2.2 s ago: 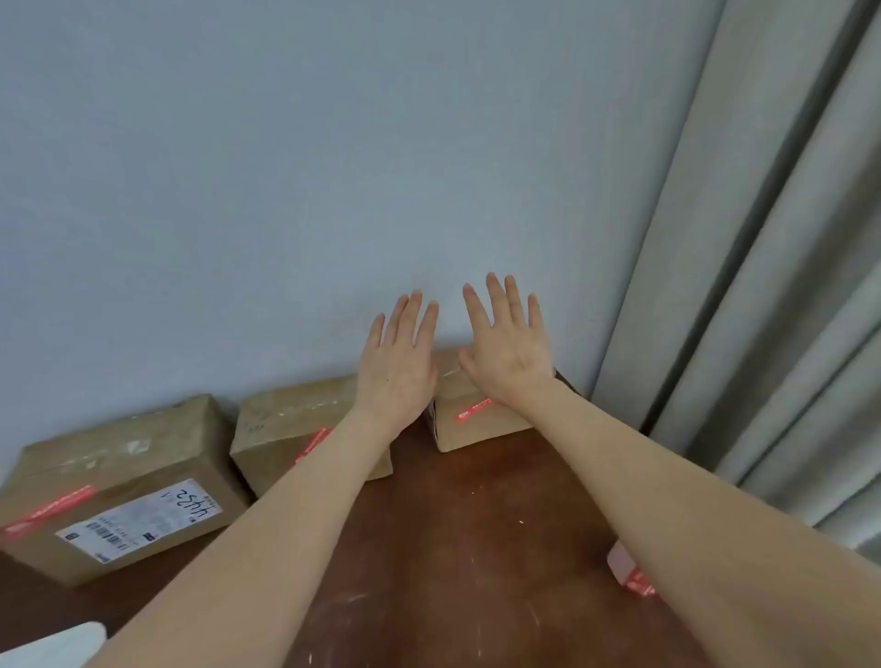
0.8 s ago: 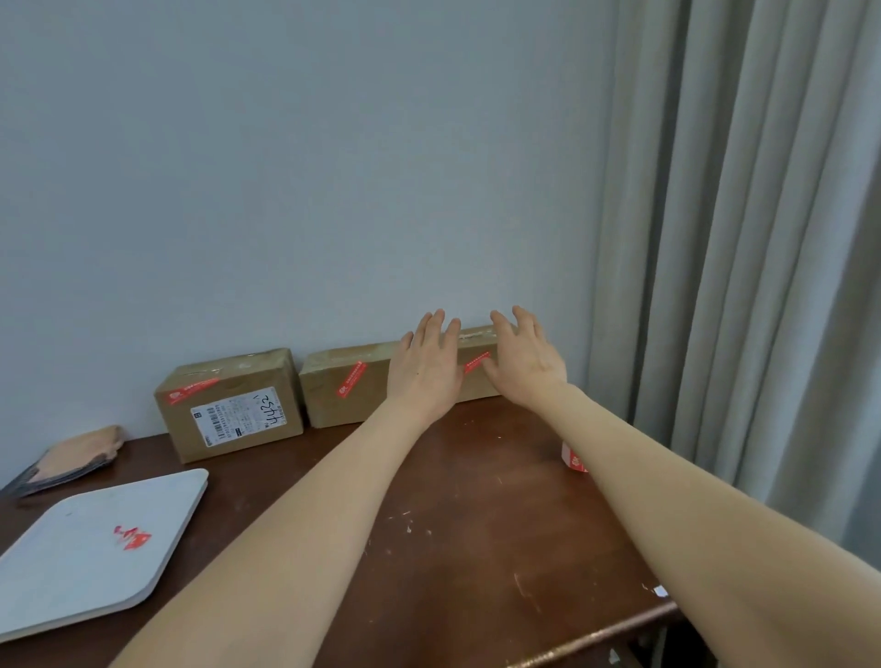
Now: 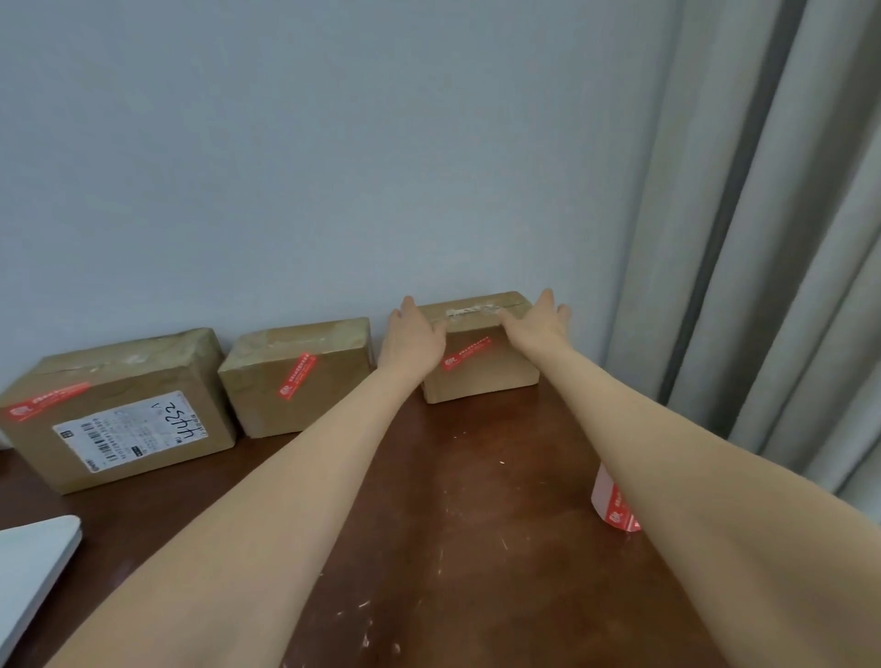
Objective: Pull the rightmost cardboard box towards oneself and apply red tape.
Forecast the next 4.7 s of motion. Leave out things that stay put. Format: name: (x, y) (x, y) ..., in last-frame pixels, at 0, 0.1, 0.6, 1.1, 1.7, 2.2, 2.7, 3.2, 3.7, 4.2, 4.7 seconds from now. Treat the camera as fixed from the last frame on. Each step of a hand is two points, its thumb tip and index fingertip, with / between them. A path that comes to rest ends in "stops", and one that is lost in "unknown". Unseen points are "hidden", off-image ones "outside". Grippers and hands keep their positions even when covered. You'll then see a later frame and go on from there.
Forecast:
small cardboard box: (476, 348) (477, 348) (467, 381) (425, 450) (422, 466) (420, 463) (423, 451) (425, 441) stops
left hand: (439, 318)/(408, 296) (439, 315)/(406, 299) (427, 329)/(399, 318) (359, 396)/(340, 379) (355, 425)/(342, 414) (336, 418)/(355, 407) (346, 406)/(346, 375) (337, 410)/(339, 366) (341, 417)/(340, 375) (348, 414)/(347, 397) (368, 424)/(356, 393)
right hand: (501, 311)/(549, 290) (503, 310)/(546, 292) (507, 330)/(523, 344) (499, 419)/(498, 414) (446, 431)/(492, 389) (440, 442)/(463, 388) (443, 400)/(457, 379) (448, 383)/(453, 377) (440, 387)/(450, 377) (450, 375)/(451, 370) (437, 380)/(458, 376)

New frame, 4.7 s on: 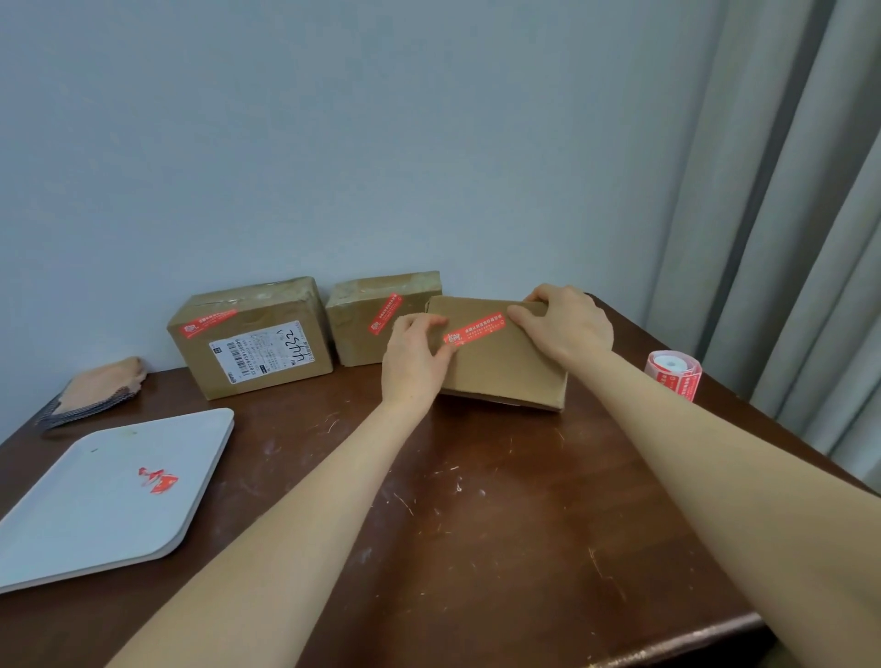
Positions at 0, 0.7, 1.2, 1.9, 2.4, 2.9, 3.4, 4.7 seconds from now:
small cardboard box: (498, 354) (491, 365) (489, 371) (494, 373) stops
left hand: (455, 338)/(444, 316) (483, 326)/(485, 308) (487, 313)/(495, 304) (497, 310)/(497, 307) (498, 315)/(493, 308) (496, 307)/(496, 316) (498, 309)/(497, 317) (497, 321)/(499, 326)
right hand: (511, 303)/(526, 304) (508, 300)/(525, 283) (518, 296)/(527, 283) (523, 298)/(530, 288) (525, 298)/(531, 288) (525, 298)/(531, 288) (526, 299)/(531, 289) (506, 321)/(526, 285)

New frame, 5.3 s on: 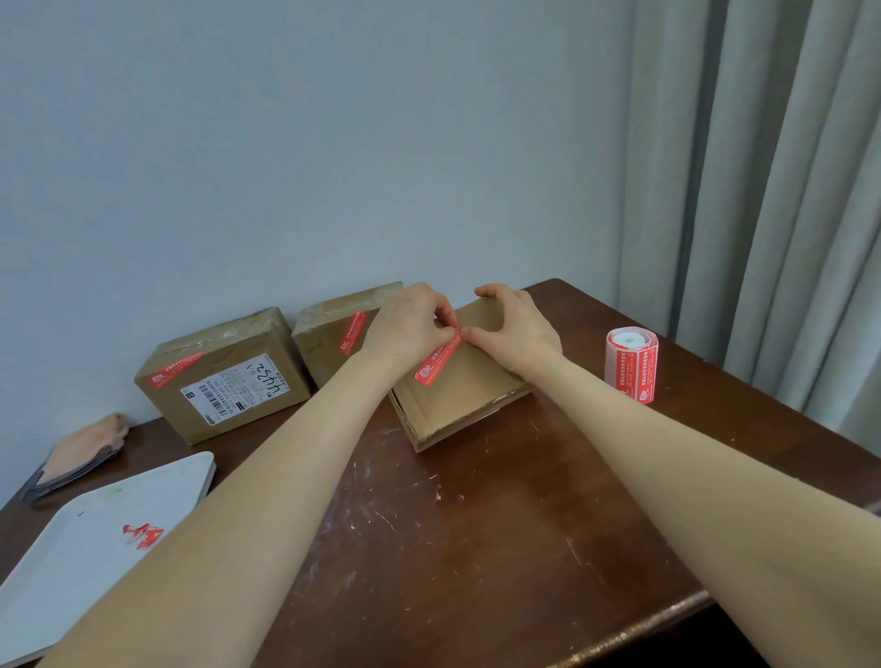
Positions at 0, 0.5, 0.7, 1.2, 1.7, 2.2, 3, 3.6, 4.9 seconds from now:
red tape strip: (438, 358) (438, 358) (438, 358) (438, 358) (438, 358) (437, 360) (429, 363) (432, 355) (402, 333)
left hand: (455, 323)/(455, 324) (450, 313)/(450, 319) (449, 313)/(455, 314) (451, 319)/(448, 325) (449, 317)/(449, 317) (449, 319)/(450, 330) (455, 318)/(451, 328) (454, 311)/(450, 323) (432, 294)/(434, 301)
right hand: (460, 324)/(478, 285) (463, 322)/(479, 285) (461, 322)/(479, 285) (463, 324)/(479, 284) (462, 323)/(480, 285) (480, 317)/(481, 286) (482, 316)/(483, 286) (481, 317)/(483, 286) (500, 313)/(505, 311)

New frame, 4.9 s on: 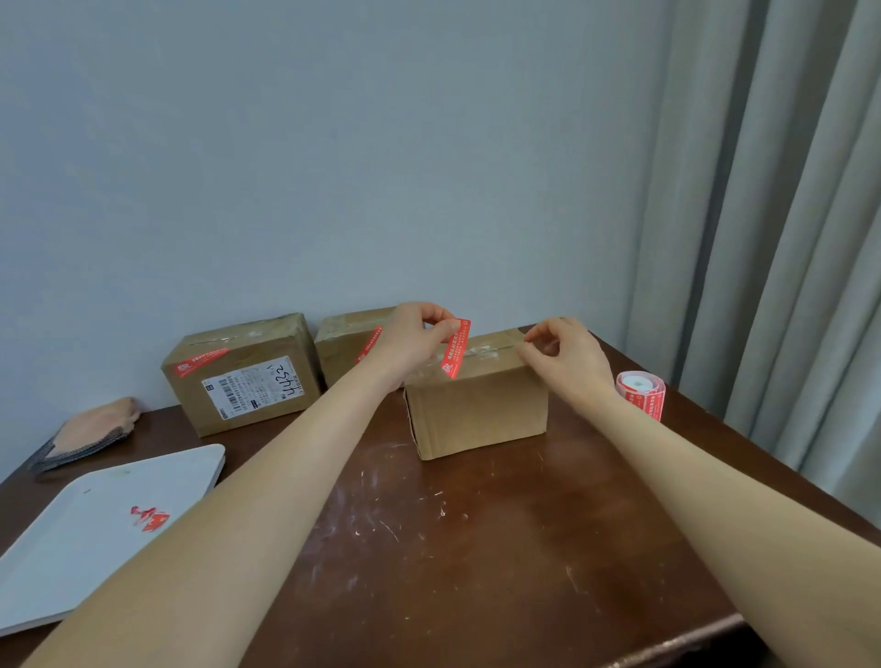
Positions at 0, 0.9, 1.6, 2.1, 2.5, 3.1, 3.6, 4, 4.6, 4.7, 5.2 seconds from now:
red tape strip: (456, 348) (470, 322) (481, 317) (453, 329) (451, 354) (452, 358) (473, 358) stops
left hand: (459, 319)/(460, 325) (471, 307)/(452, 293) (472, 308)/(458, 311) (429, 334)/(429, 332) (426, 352)/(427, 351) (423, 351)/(423, 344) (443, 351)/(440, 340) (445, 350)/(438, 339) (445, 348)/(438, 337) (445, 349)/(437, 337) (434, 353)/(439, 346)
right hand: (519, 343)/(524, 343) (475, 306)/(478, 314) (488, 303)/(497, 308) (469, 315)/(479, 321) (467, 337)/(477, 342) (475, 343)/(488, 345) (496, 348)/(512, 352) (502, 348)/(515, 349) (501, 349)/(513, 352) (501, 349)/(513, 353) (494, 349)/(516, 350)

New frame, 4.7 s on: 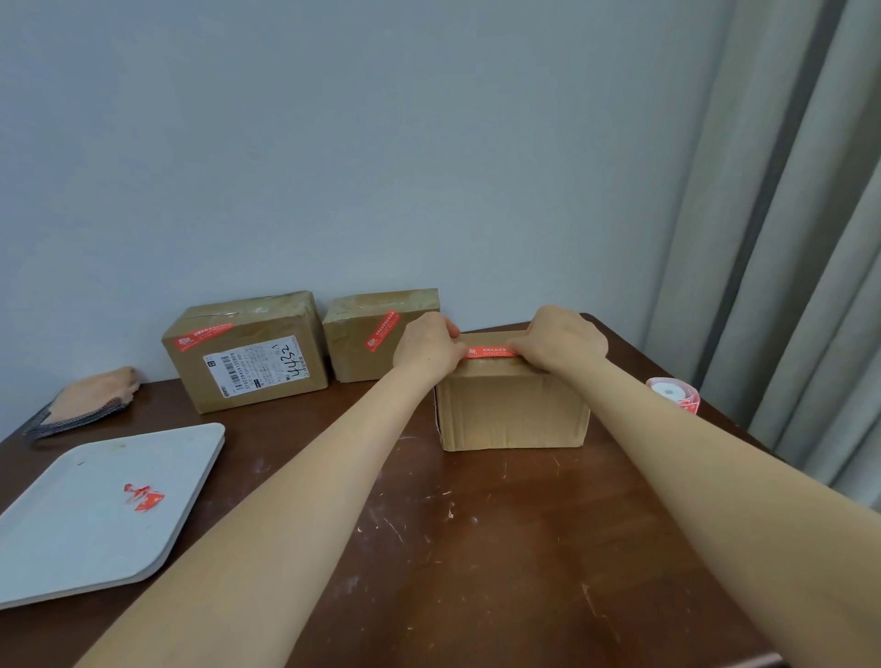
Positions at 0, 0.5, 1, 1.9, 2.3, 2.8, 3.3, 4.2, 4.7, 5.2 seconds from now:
left hand: (461, 340)/(453, 326) (449, 343)/(455, 336) (498, 355)/(482, 343) (483, 384)/(470, 336) (488, 389)/(473, 344) (495, 390)/(490, 338) (485, 390)/(469, 336) (477, 387)/(478, 342) (481, 386)/(468, 338) (490, 378)/(473, 334)
right hand: (522, 344)/(535, 349) (514, 344)/(538, 346) (525, 344)/(505, 345) (546, 345)/(517, 343) (540, 348)/(516, 349) (534, 346)/(502, 339) (546, 346)/(518, 338) (543, 352)/(513, 350) (545, 343)/(522, 344) (529, 342)/(520, 341)

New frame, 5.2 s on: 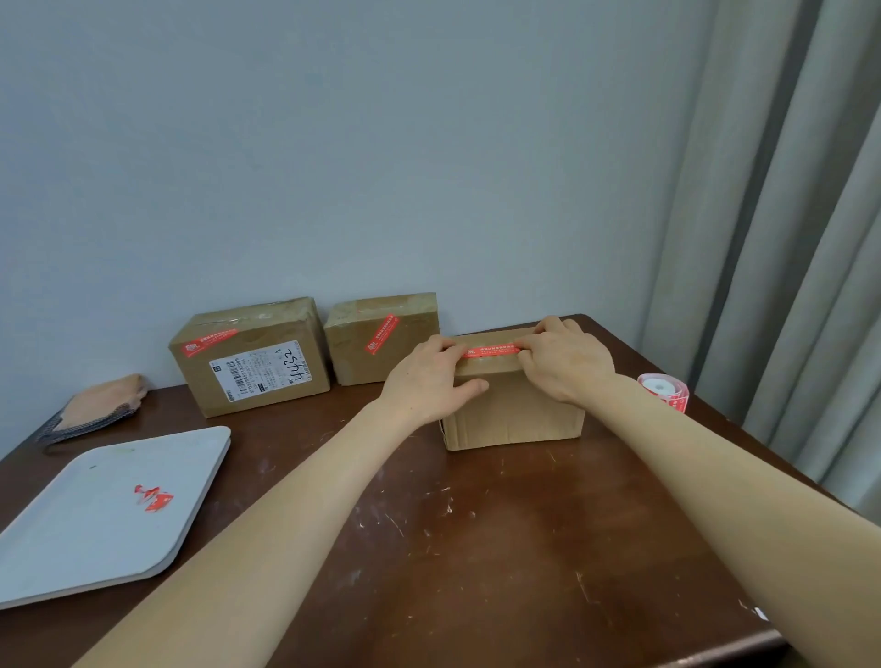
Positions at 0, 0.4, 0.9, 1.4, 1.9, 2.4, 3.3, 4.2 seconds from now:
small cardboard box: (511, 393) (511, 393) (511, 393) (511, 393) (507, 392) (487, 356) (493, 373) (482, 397)
left hand: (486, 377)/(469, 335) (480, 377)/(463, 337) (477, 377)/(474, 341) (469, 379)/(467, 342) (456, 392)/(424, 344) (436, 324)/(426, 306) (437, 329)/(446, 335) (419, 332)/(425, 343)
right hand: (522, 342)/(515, 341) (525, 341)/(516, 344) (524, 347)/(508, 349) (531, 348)/(516, 356) (544, 394)/(573, 329) (551, 305)/(551, 324) (537, 311)/(542, 333) (507, 376)/(519, 354)

